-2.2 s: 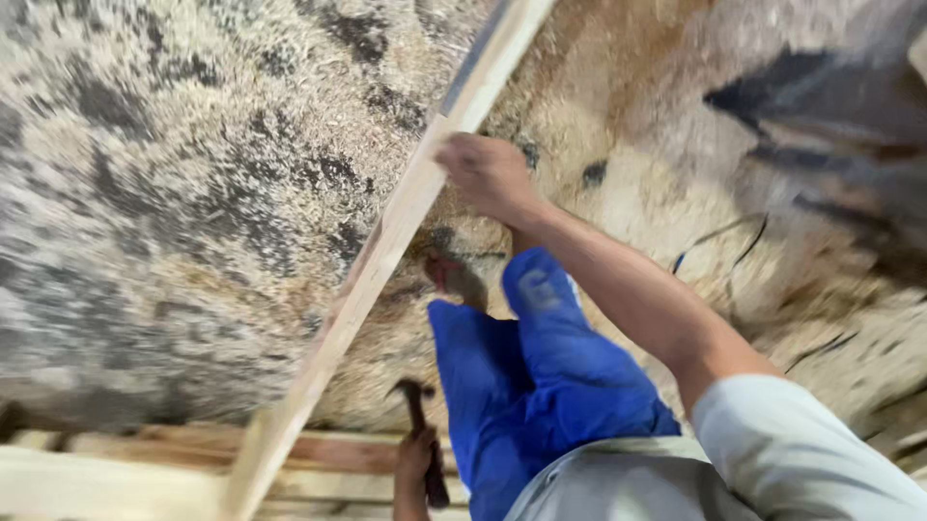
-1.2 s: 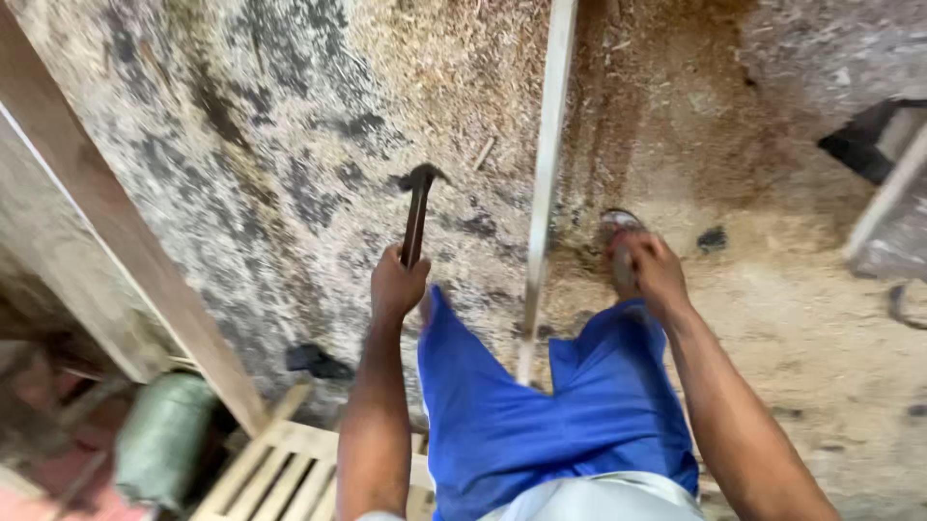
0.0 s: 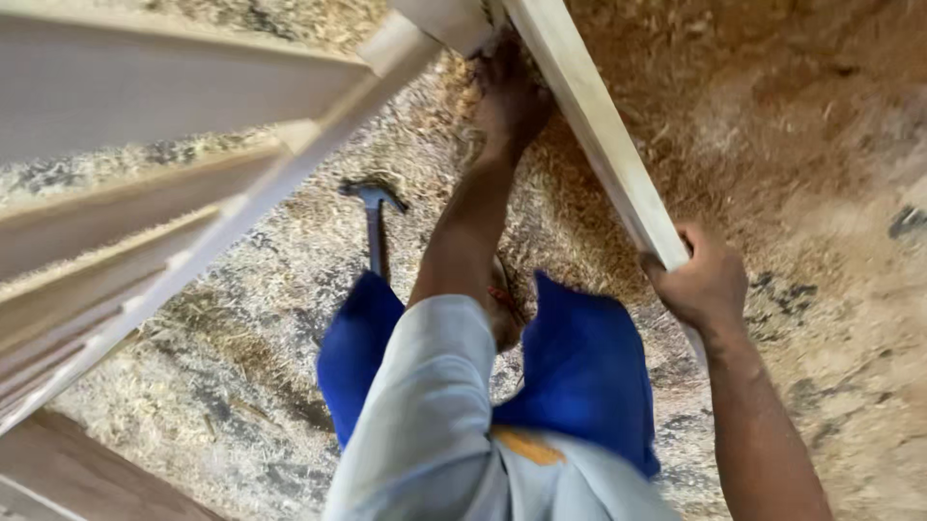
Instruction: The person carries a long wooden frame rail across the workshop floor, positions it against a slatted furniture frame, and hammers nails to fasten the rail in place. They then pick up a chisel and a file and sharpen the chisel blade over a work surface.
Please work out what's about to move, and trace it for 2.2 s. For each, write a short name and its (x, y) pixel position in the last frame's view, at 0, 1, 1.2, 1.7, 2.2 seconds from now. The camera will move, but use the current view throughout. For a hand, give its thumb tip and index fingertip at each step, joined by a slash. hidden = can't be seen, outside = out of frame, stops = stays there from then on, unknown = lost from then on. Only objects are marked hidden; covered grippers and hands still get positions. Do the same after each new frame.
long wooden frame rail: (623, 188) (615, 147) (641, 194) (655, 167) (664, 150)
left hand: (554, 68)/(517, 8) (543, 54)/(534, 36) (539, 138)/(537, 126) (412, 139)/(404, 141) (221, 45)/(242, 63)
right hand: (642, 257)/(665, 231) (637, 247)/(659, 212) (633, 239)/(657, 209) (637, 215)/(661, 180) (651, 225)/(660, 190)

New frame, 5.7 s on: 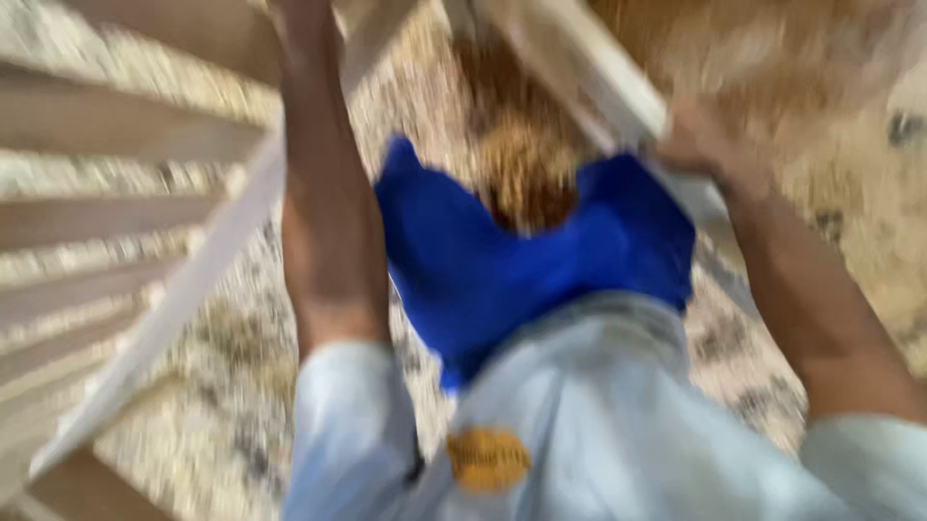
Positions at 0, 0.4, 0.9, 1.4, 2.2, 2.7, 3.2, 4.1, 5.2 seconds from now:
claw hammer: hidden (396, 214) (400, 219) (382, 202) outside outside outside outside outside
long wooden frame rail: (666, 159) (671, 175) (675, 166) (672, 208) (623, 170) (592, 163) (606, 161) (613, 165) (613, 153)
left hand: outside (416, 204)/(405, 202) (418, 229)/(394, 232) (390, 251)/(368, 247) unknown
right hand: (640, 150)/(643, 119) (657, 156)/(657, 125) (661, 164)/(661, 131) (608, 204)/(613, 176) (520, 118)/(541, 135) (511, 133)/(527, 189) (519, 132)/(533, 175) (524, 130)/(539, 167) (526, 127)/(540, 162)

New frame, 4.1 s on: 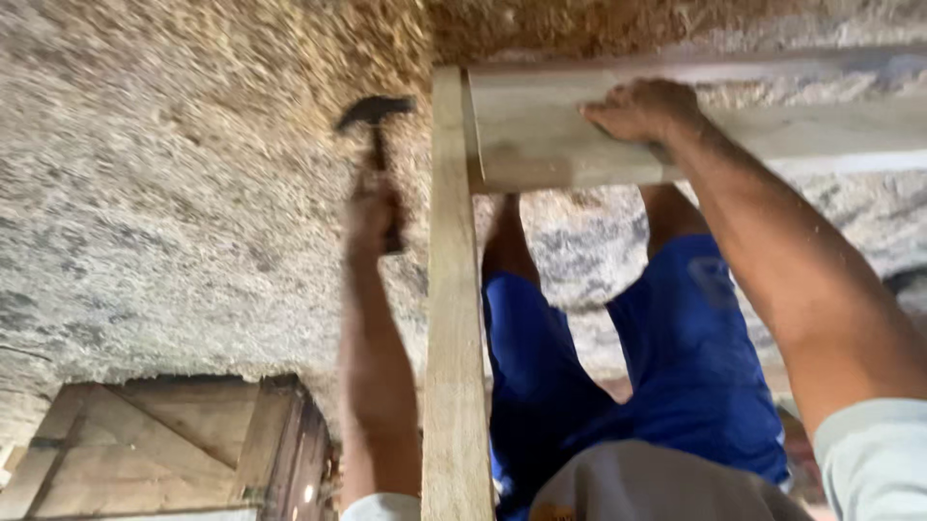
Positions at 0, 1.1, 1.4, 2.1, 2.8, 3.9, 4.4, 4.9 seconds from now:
claw hammer: (380, 162) (305, 283) (419, 270) (404, 249) (391, 198) (408, 194) (336, 172) (356, 132)
long wooden frame rail: (702, 127) (698, 121) (721, 121) stops
steel nail: hidden hidden hidden hidden hidden (507, 140) (455, 123) (454, 125)
left hand: (380, 177)/(363, 154) (374, 288)/(377, 294) (448, 301)/(442, 303) (418, 277)/(419, 284) (435, 220)/(425, 232) (436, 219)/(429, 230) (376, 222)/(353, 230) (358, 189)/(337, 200)
right hand: (583, 110)/(610, 99) (582, 108)/(610, 103) (525, 142)/(539, 119) outside/(478, 508) (552, 145)/(535, 112) (527, 136)/(522, 127) (454, 129)/(459, 127) (455, 135)/(461, 131)

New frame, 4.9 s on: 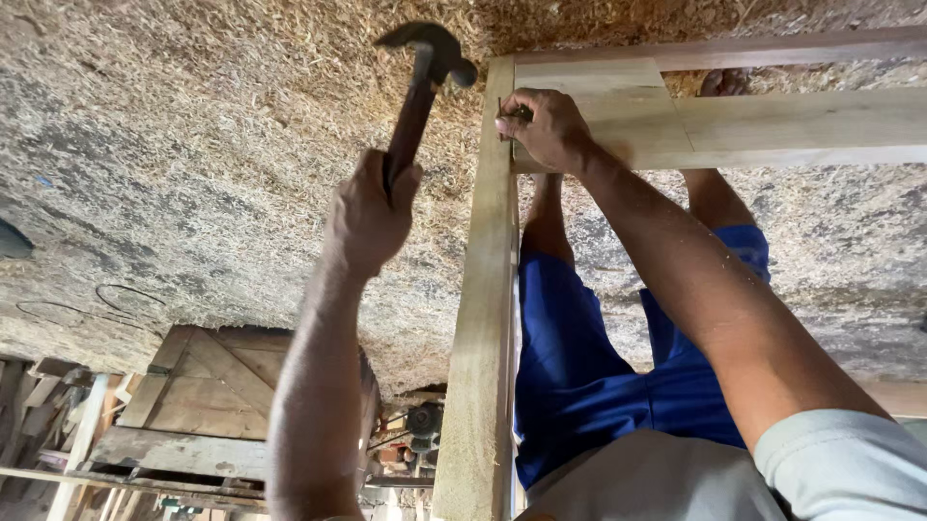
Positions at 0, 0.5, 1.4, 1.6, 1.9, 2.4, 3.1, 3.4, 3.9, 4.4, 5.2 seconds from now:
claw hammer: (410, 123) (417, 60) (402, 242) (404, 227) (439, 199) (398, 85) (372, 71) (376, 59) (455, 134) (436, 61) (428, 180)
left hand: (408, 170)/(392, 178) (427, 98)/(400, 100) (407, 246)/(418, 264) (408, 230)/(425, 247) (449, 209)/(450, 226) (407, 125)/(386, 131) (399, 64)/(382, 60) (424, 84)/(403, 85) (437, 134)/(419, 130) (435, 117)/(411, 117) (441, 186)/(439, 206)
right hand: (499, 126)/(505, 122) (496, 130)/(501, 126) outside/(459, 475) (462, 507)/(464, 463) (463, 506)/(460, 459) (462, 513)/(441, 461) (467, 517)/(438, 485) (470, 501)/(448, 463) (466, 516)/(439, 458) (465, 505)/(440, 450) (626, 42)/(617, 37)

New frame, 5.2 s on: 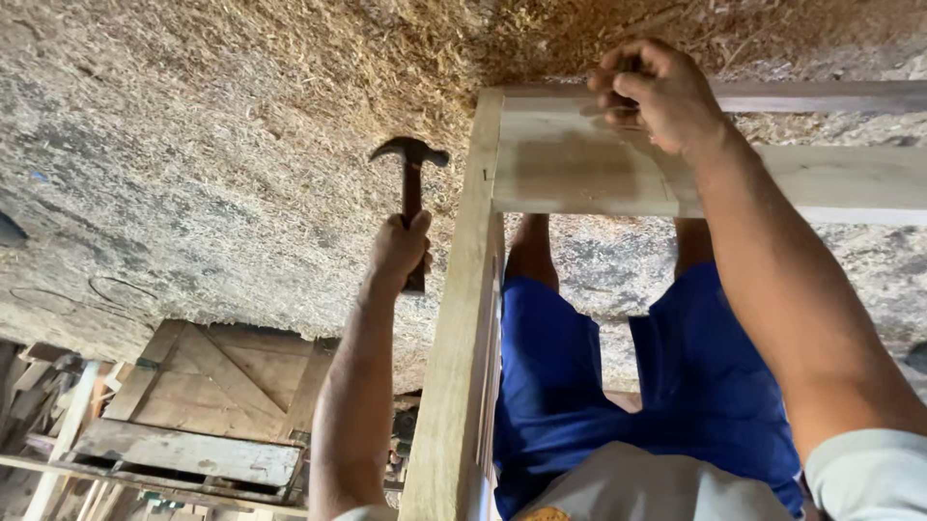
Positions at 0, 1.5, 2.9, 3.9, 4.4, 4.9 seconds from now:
claw hammer: (413, 203) (417, 146) (463, 39) (467, 52) (423, 23) (437, 10)
left hand: (426, 210)/(424, 229) (422, 195)/(405, 195) (456, 88)/(457, 24) (450, 90)/(453, 43) (439, 52)/outside (450, 36)/outside
right hand: (617, 82)/(608, 76) (491, 91)/(498, 92) (489, 93)/(497, 91) (583, 161)/(592, 157) (599, 163)/(605, 169) (600, 161)/(608, 169)

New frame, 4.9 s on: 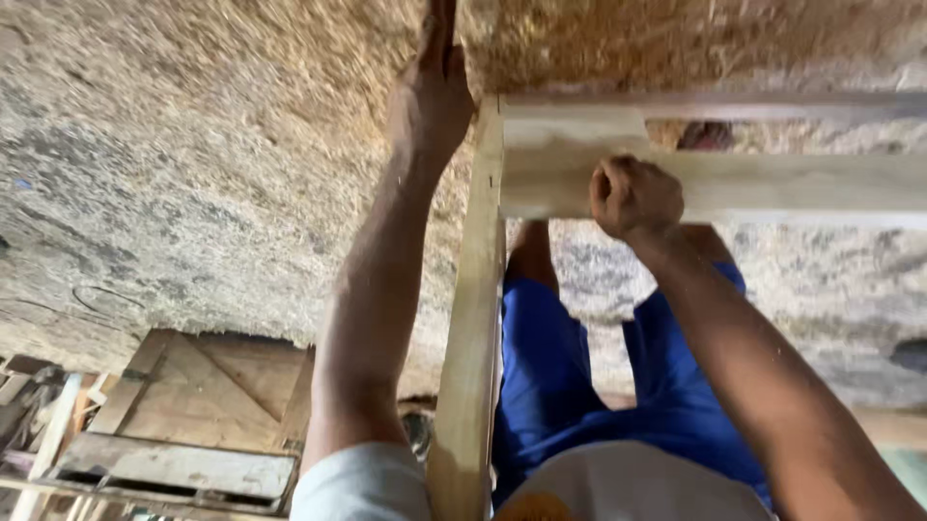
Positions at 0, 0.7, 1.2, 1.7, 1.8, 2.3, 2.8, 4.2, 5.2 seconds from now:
claw hammer: (442, 26) (455, 64) (497, 63) (485, 52) (483, 61) (471, 54) (468, 67) (427, 36) (487, 70)
left hand: (454, 51)/outside (421, 116)/(416, 99) (474, 38)/(474, 30) (455, 29)/(460, 22) (453, 45)/(459, 36) (446, 101)/(435, 78) (460, 114)/(446, 64) (430, 74)/(414, 20) (471, 51)/(472, 48)

